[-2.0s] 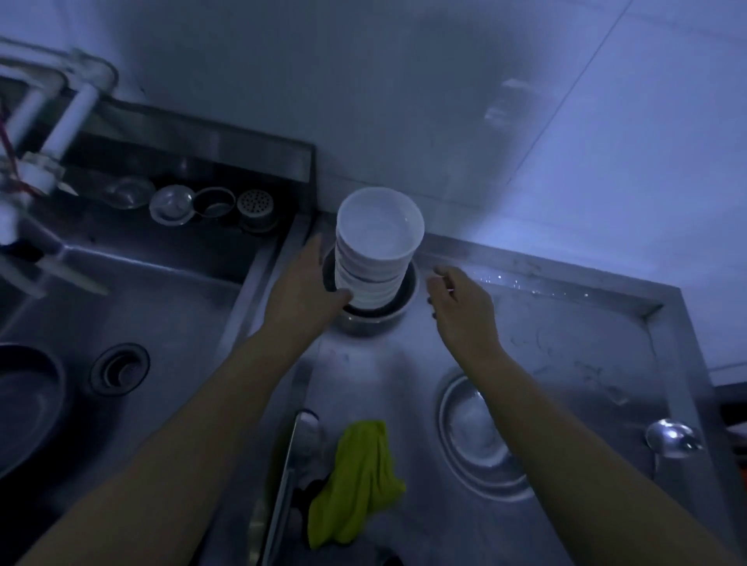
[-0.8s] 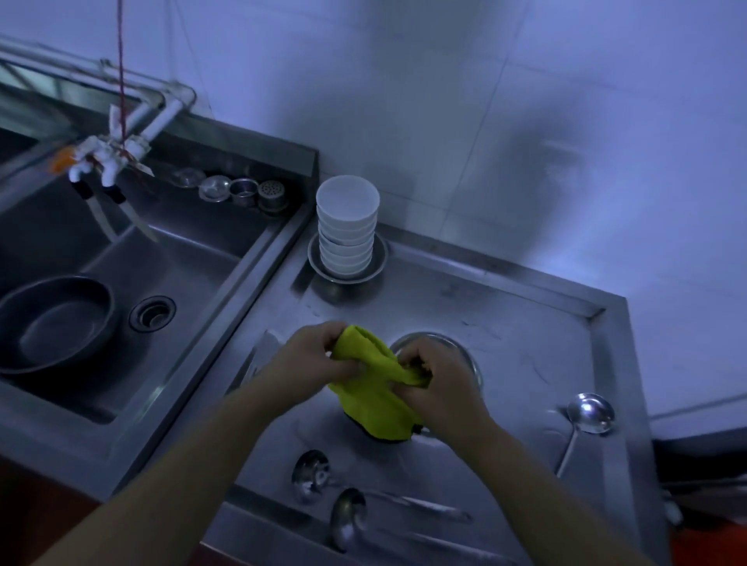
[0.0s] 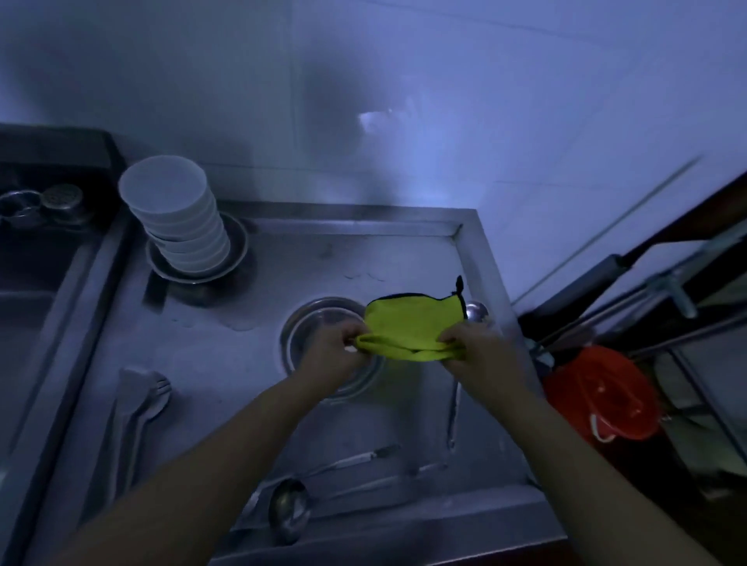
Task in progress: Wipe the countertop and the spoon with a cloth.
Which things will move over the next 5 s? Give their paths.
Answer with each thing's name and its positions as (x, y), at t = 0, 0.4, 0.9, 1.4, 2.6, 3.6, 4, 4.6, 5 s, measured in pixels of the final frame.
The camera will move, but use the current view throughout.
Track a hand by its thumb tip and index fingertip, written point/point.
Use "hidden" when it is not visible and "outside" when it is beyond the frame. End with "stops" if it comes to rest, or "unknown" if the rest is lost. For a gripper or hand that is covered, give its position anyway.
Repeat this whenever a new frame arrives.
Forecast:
yellow cloth with black trim: (412, 326) (413, 394) (406, 313) (373, 267) (424, 231) (335, 229) (438, 225) (451, 273) (396, 277)
left hand: (369, 356)/(373, 349) (351, 379)/(364, 372) (320, 358)/(321, 340) (298, 318)/(287, 311) (293, 318)/(285, 308) (321, 310)/(306, 298) (407, 300)/(405, 290) (364, 320)/(362, 311) (306, 375)/(305, 374)
right hand: (444, 360)/(440, 341) (398, 404)/(407, 370) (372, 321)/(386, 293) (345, 280)/(349, 255) (400, 237)/(414, 212) (309, 251)/(300, 225) (408, 239)/(407, 213) (411, 285)/(420, 258) (361, 296)/(362, 266)

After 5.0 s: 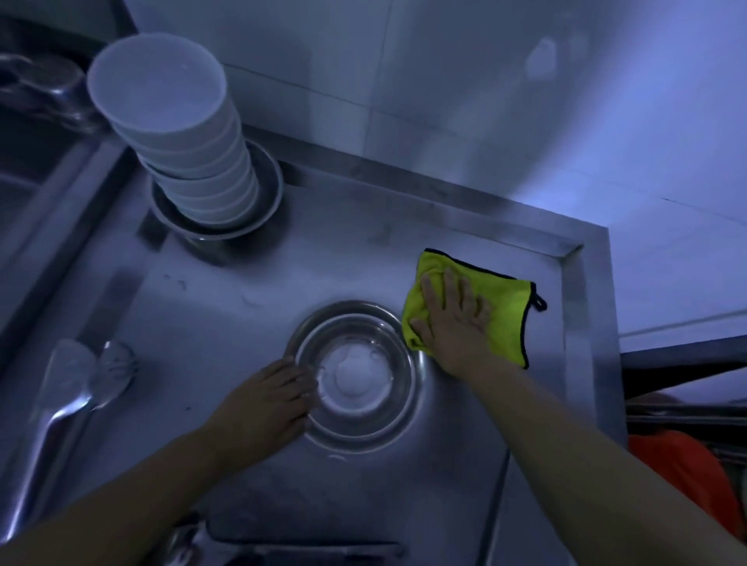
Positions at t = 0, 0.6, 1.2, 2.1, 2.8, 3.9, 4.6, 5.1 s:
yellow cloth with black trim: (470, 308) (373, 341) (343, 379) (331, 361) (339, 398) (376, 422) (272, 409) (340, 256)
left hand: (307, 414)/(307, 407) (307, 419)/(302, 416) (305, 424)/(302, 409) (283, 451)/(297, 414) (303, 380)/(319, 354) (306, 379)/(314, 353) (178, 362)/(185, 340) (138, 323)/(140, 301)
right hand: (412, 315)/(425, 274) (346, 371)/(338, 361) (322, 386)/(326, 370) (321, 358)/(326, 325) (338, 418)/(302, 413) (344, 417)/(353, 409) (234, 452)/(236, 402) (326, 247)/(340, 221)

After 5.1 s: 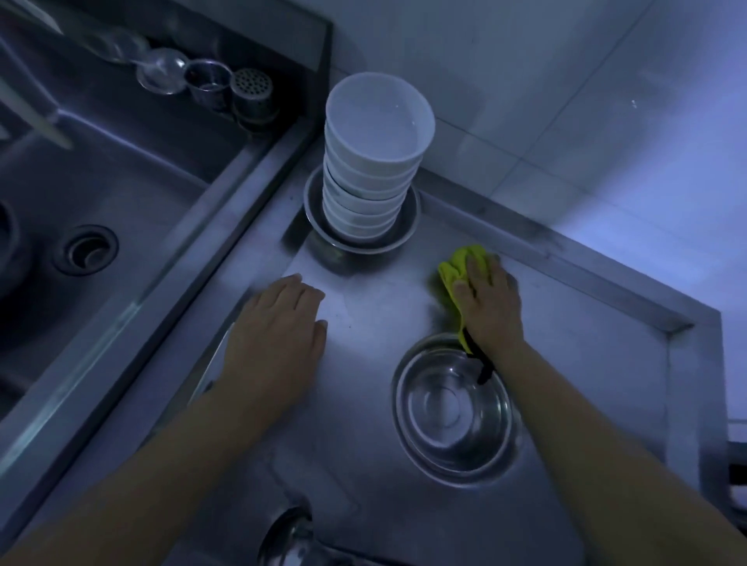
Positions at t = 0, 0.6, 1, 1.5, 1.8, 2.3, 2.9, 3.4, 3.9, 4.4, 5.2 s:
yellow cloth with black trim: (466, 292) (363, 301) (315, 279) (290, 252) (284, 289) (277, 378) (266, 280) (157, 431) (164, 499) (307, 330) (350, 405)
steel serving tongs: (212, 368) (212, 368) (212, 368) (212, 368) (216, 388) (134, 451) outside outside outside (151, 348) (238, 358)
left hand: (310, 324)/(310, 303) (239, 297)/(239, 290) (201, 322)/(204, 309) (162, 368)/(175, 361) (191, 450)/(169, 441) (83, 512)/(45, 565) outside outside outside (124, 400)/(111, 414) (224, 414)/(211, 394)
right hand: (458, 281)/(469, 258) (328, 304)/(353, 268) (285, 267)/(302, 233) (260, 241)/(262, 209) (259, 289)/(253, 251) (232, 392)/(231, 358) (228, 265)/(237, 232) (107, 430)/(124, 377) (132, 498)/(145, 436) (272, 327)/(284, 285) (321, 420)/(319, 369)

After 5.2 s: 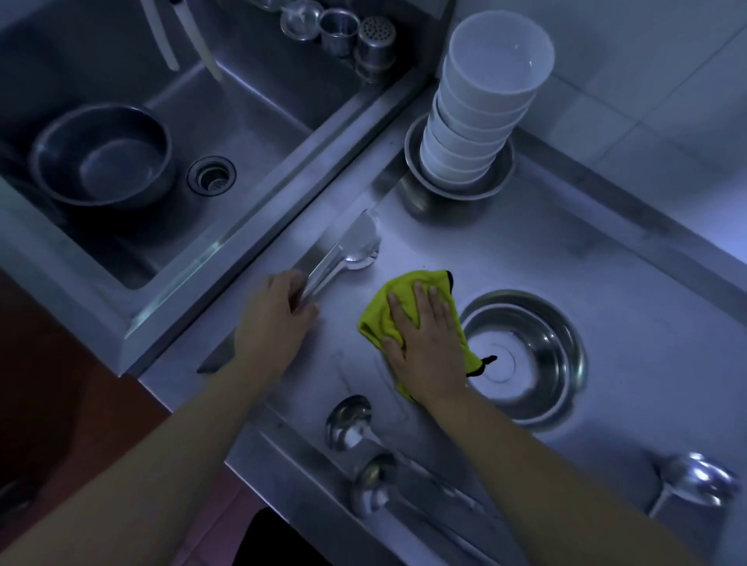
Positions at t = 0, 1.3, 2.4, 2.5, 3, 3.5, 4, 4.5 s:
yellow cloth with black trim: (414, 329) (405, 391) (497, 547) (500, 548) (493, 549) (288, 466) (232, 431) outside
pair of steel ladles: (403, 481) (278, 426) (365, 364) (374, 363) (400, 365) (404, 355) stops
left hand: (313, 306)/(305, 288) (200, 338)/(227, 330) (312, 298)/(318, 290) (326, 285)/(343, 275) (371, 279)/(378, 270) (192, 272)/(208, 256) (115, 355)/(136, 335) (333, 458)/(353, 434)
right hand: (387, 336)/(393, 293) (371, 403)/(367, 358) (468, 540)/(480, 492) (469, 544)/(478, 490) outside/(469, 516) (264, 474)/(263, 434) (186, 459)/(182, 407) outside

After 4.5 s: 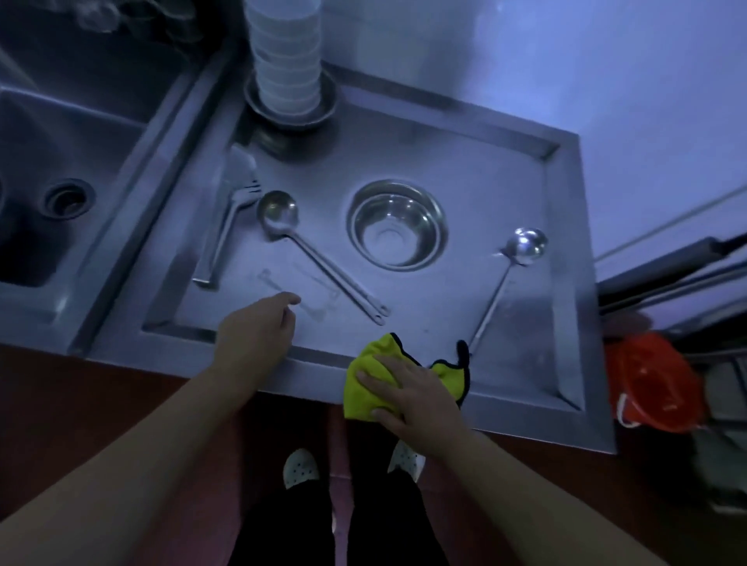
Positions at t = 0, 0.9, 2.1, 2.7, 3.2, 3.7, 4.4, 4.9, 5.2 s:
yellow cloth with black trim: (399, 379) (548, 386) (498, 233) (468, 266) (475, 173) (528, 237) (537, 224) (555, 240) (558, 331)
long-handled steel ladle: (504, 280) (526, 270) (413, 182) (409, 173) (427, 170) (470, 197) (488, 207) (489, 220) (489, 240)
left hand: (286, 309)/(294, 292) (529, 320)/(512, 321) (395, 227)/(396, 229) (390, 213)/(390, 216) (414, 210)/(421, 208) (457, 238)/(461, 237) (476, 247)/(481, 247) (476, 261)/(483, 262) (470, 283)/(477, 286)
right hand: (369, 409)/(358, 372) (527, 399)/(510, 374) (469, 237)/(468, 210) (441, 283)/(435, 250) (454, 178)/(450, 154) (499, 243)/(499, 215) (511, 224)/(511, 199) (528, 244)/(530, 216) (534, 338)/(528, 307)

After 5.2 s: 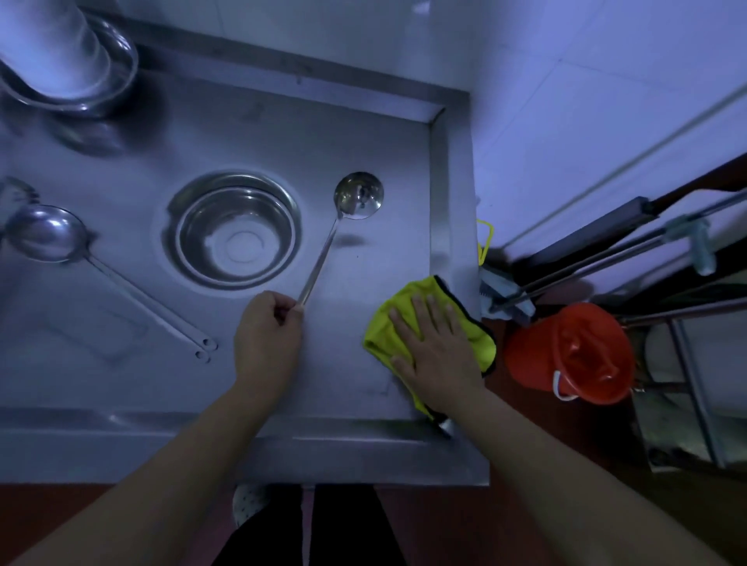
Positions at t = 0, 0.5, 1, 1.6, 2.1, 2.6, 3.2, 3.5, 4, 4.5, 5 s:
yellow cloth with black trim: (427, 344) (358, 445) (168, 416) (219, 433) (235, 462) (269, 438) (313, 398) (268, 365) (273, 422) (390, 357) (392, 188)
long-handled steel ladle: (329, 243) (215, 283) (85, 277) (76, 260) (57, 274) stops
left hand: (294, 306)/(296, 311) (135, 384)/(131, 393) outside outside (184, 439)/(168, 424) (211, 384)/(213, 377) (193, 415)/(224, 408) (97, 380)/(116, 363) (168, 371)/(181, 360) (258, 309)/(277, 300) (279, 197)/(292, 184)
right hand: (396, 357)/(396, 316) (311, 444)/(319, 398) (109, 436)/(124, 383) (170, 447)/(179, 402) (223, 396)/(213, 350) (309, 378)/(310, 376) (299, 410)/(315, 376) (212, 376)/(244, 313) (230, 439)/(250, 379) (350, 361)/(390, 310) (358, 193)/(381, 153)

